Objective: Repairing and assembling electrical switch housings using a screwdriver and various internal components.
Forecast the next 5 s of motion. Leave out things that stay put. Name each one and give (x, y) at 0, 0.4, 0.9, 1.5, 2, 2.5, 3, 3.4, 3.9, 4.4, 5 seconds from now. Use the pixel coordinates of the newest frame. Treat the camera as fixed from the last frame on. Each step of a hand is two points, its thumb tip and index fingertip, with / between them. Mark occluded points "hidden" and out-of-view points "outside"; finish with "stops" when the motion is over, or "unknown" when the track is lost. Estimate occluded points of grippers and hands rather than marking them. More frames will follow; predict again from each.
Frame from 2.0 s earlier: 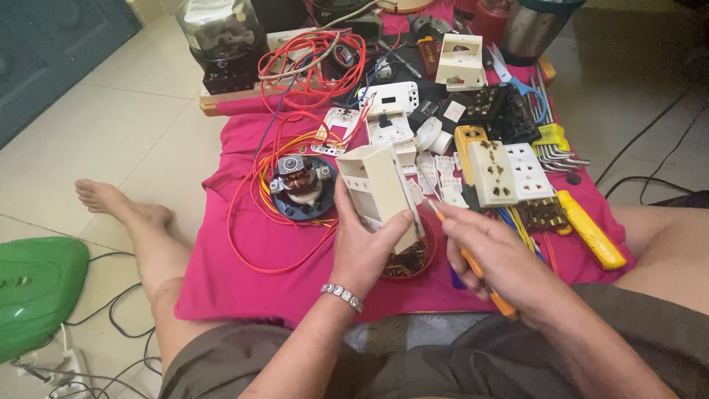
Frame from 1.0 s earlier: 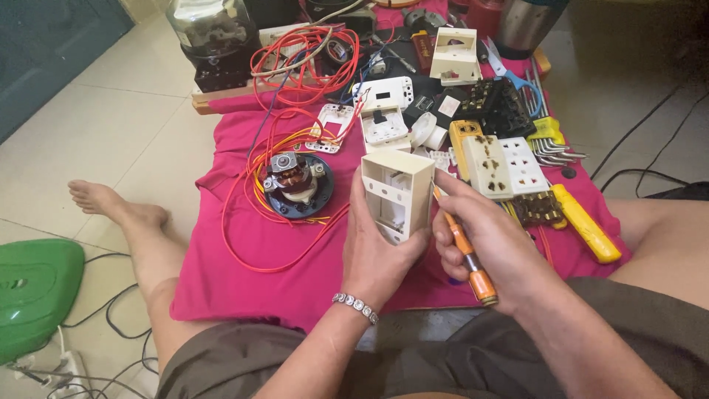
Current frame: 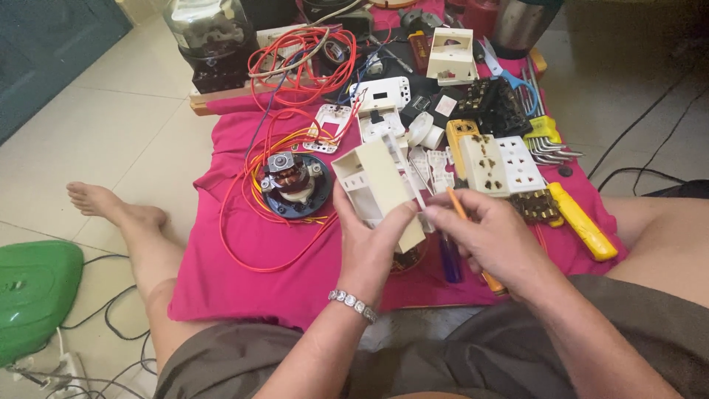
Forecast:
cream switch box: (377, 191) (368, 190) (370, 190) (378, 186) (351, 184) (353, 191) (351, 192) (352, 192) (338, 197) (354, 206) (359, 178)
white rectangular cover frame: (408, 183) (414, 170) (403, 87) (384, 70) stops
orange screwdriver: (474, 241) (472, 232) (447, 154) (448, 226) (461, 208) (464, 207) (465, 196) (479, 213) stops
long red-handled screwdriver: (456, 234) (456, 234) (456, 234) (456, 234) (456, 234) (456, 234) (456, 234) (449, 224) (476, 223) (440, 219) (461, 228)
left hand: (423, 208)/(341, 175) (399, 191)/(339, 176) (385, 187)/(341, 179) (336, 189)/(377, 179) (338, 183)/(350, 178) (367, 198)/(343, 184) (370, 195)/(339, 184) (349, 193)/(334, 181) (342, 197)/(315, 185) (358, 206)/(333, 193) (362, 196)/(339, 161)
right hand: (433, 216)/(434, 208) (454, 195)/(449, 203) (433, 99)/(436, 111) (447, 182)/(435, 174) (466, 212)/(472, 192) (468, 216)/(473, 195) (468, 213)/(468, 206) (457, 234)/(459, 239) (475, 212)/(469, 222) (436, 240)/(438, 230) (469, 258)/(458, 230)

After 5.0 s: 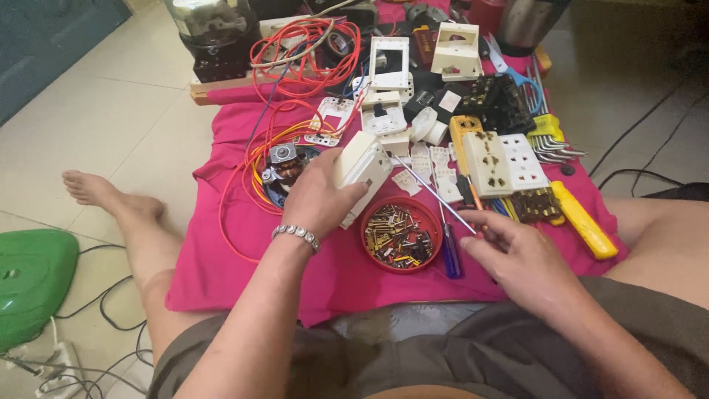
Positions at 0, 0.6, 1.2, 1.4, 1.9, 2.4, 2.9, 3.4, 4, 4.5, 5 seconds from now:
long red-handled screwdriver: (463, 223) (466, 238) (464, 243) (465, 247) (459, 248) (447, 233) (459, 249) (467, 251) (468, 249) (469, 248) (464, 252)
left hand: (364, 189)/(341, 154) (388, 193)/(367, 164) (374, 196)/(369, 173) (375, 195)/(373, 165) (374, 197)/(375, 164) (375, 199)/(375, 165) (374, 201)/(373, 162) (376, 199)/(373, 160) (376, 199)/(375, 161) (378, 198)/(375, 157) (385, 201)/(377, 174)
right hand: (471, 252)/(460, 224) (475, 259)/(465, 235) (471, 258)/(455, 241) (474, 254)/(453, 238) (470, 261)/(446, 242) (466, 273)/(453, 234) (466, 272)/(449, 237) (471, 267)/(469, 253) (465, 266)/(461, 244) (468, 264)/(460, 246) (463, 267)/(455, 249)

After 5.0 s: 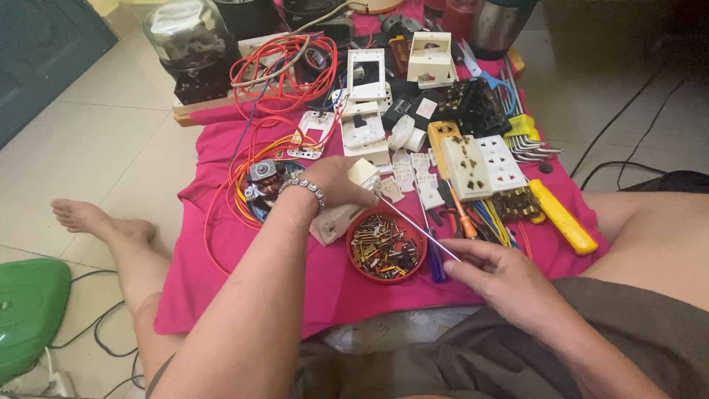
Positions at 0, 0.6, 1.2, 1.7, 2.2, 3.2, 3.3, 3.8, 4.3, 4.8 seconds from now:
left hand: (371, 208)/(363, 181) (366, 201)/(362, 179) (364, 197)/(355, 176) (364, 202)/(356, 182) (364, 201)/(353, 182) (365, 200)/(349, 182) (366, 201)/(349, 180) (361, 199)/(342, 184) stops
right hand: (451, 270)/(443, 252) (458, 266)/(441, 259) (458, 255)/(447, 246) (468, 258)/(448, 261) (462, 273)/(452, 251) (465, 268)/(446, 264) (461, 280)/(448, 256) (464, 277)/(451, 239) (468, 253)/(436, 271) (458, 286)/(444, 285)

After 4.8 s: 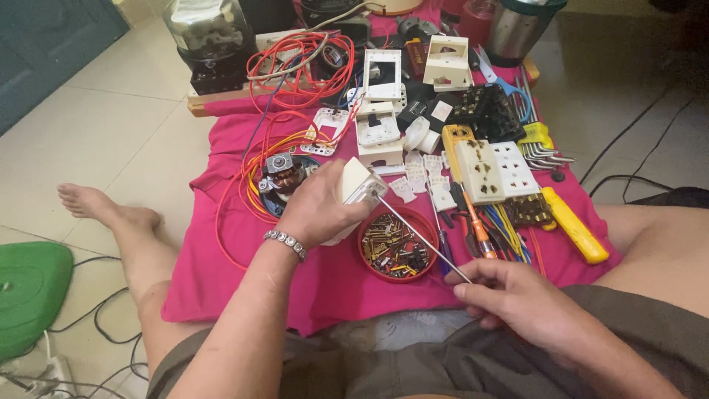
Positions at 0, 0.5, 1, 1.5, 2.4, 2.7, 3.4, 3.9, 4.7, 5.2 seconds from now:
long red-handled screwdriver: (460, 273) (455, 269) (455, 277) (460, 270) (461, 264) (460, 268) (460, 260) (397, 210) (458, 272) (443, 258)
right hand: (464, 291)/(448, 289) (454, 281)/(455, 289) (450, 263)/(431, 272) (443, 257)/(437, 269) (426, 245)/(431, 239) (417, 241)/(420, 237) (411, 223)/(408, 236) (400, 221)/(404, 220) (398, 202)/(394, 218) (382, 199)/(389, 204)

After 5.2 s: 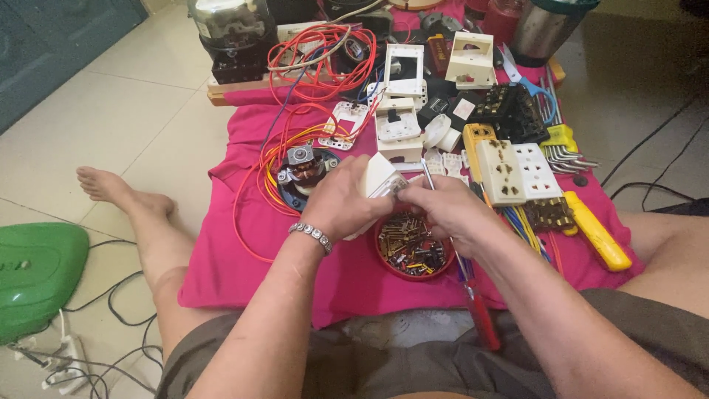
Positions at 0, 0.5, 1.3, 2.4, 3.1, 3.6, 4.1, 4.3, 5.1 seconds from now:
long red-handled screwdriver: (459, 257) (414, 200) (464, 275) (461, 270) (462, 265) (457, 257) (455, 254) (459, 254) (458, 263)
right hand: (399, 196)/(405, 200) (420, 206)/(414, 219) (409, 207)/(408, 214) (403, 210)/(408, 211) (413, 205)/(408, 219) (414, 205)/(406, 217) (411, 210)/(409, 213) (409, 205)/(407, 213) (406, 203)/(406, 211)

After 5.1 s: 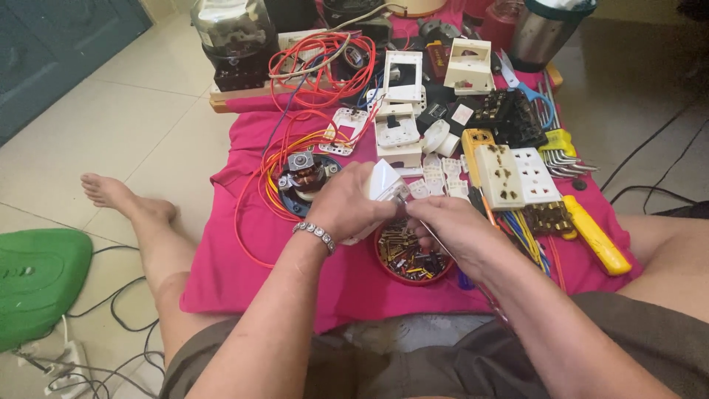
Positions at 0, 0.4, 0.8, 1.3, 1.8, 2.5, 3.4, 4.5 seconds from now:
long red-handled screwdriver: (459, 266) (471, 279) (466, 272) (468, 269) (425, 213) (414, 205) (453, 255) (446, 245)
left hand: (395, 210)/(382, 190) (392, 209)/(382, 188) (388, 202)/(378, 184) (382, 199)/(373, 181) (383, 201)/(375, 180) (386, 200)/(376, 181) (391, 203)/(375, 186) (390, 208)/(378, 178)
right hand: (406, 207)/(406, 214) (431, 219)/(418, 238) (433, 230)/(423, 241) (427, 230)/(424, 242) (426, 226)/(433, 222) (423, 213)/(420, 227) (398, 193)/(402, 209) (395, 199)/(403, 204)

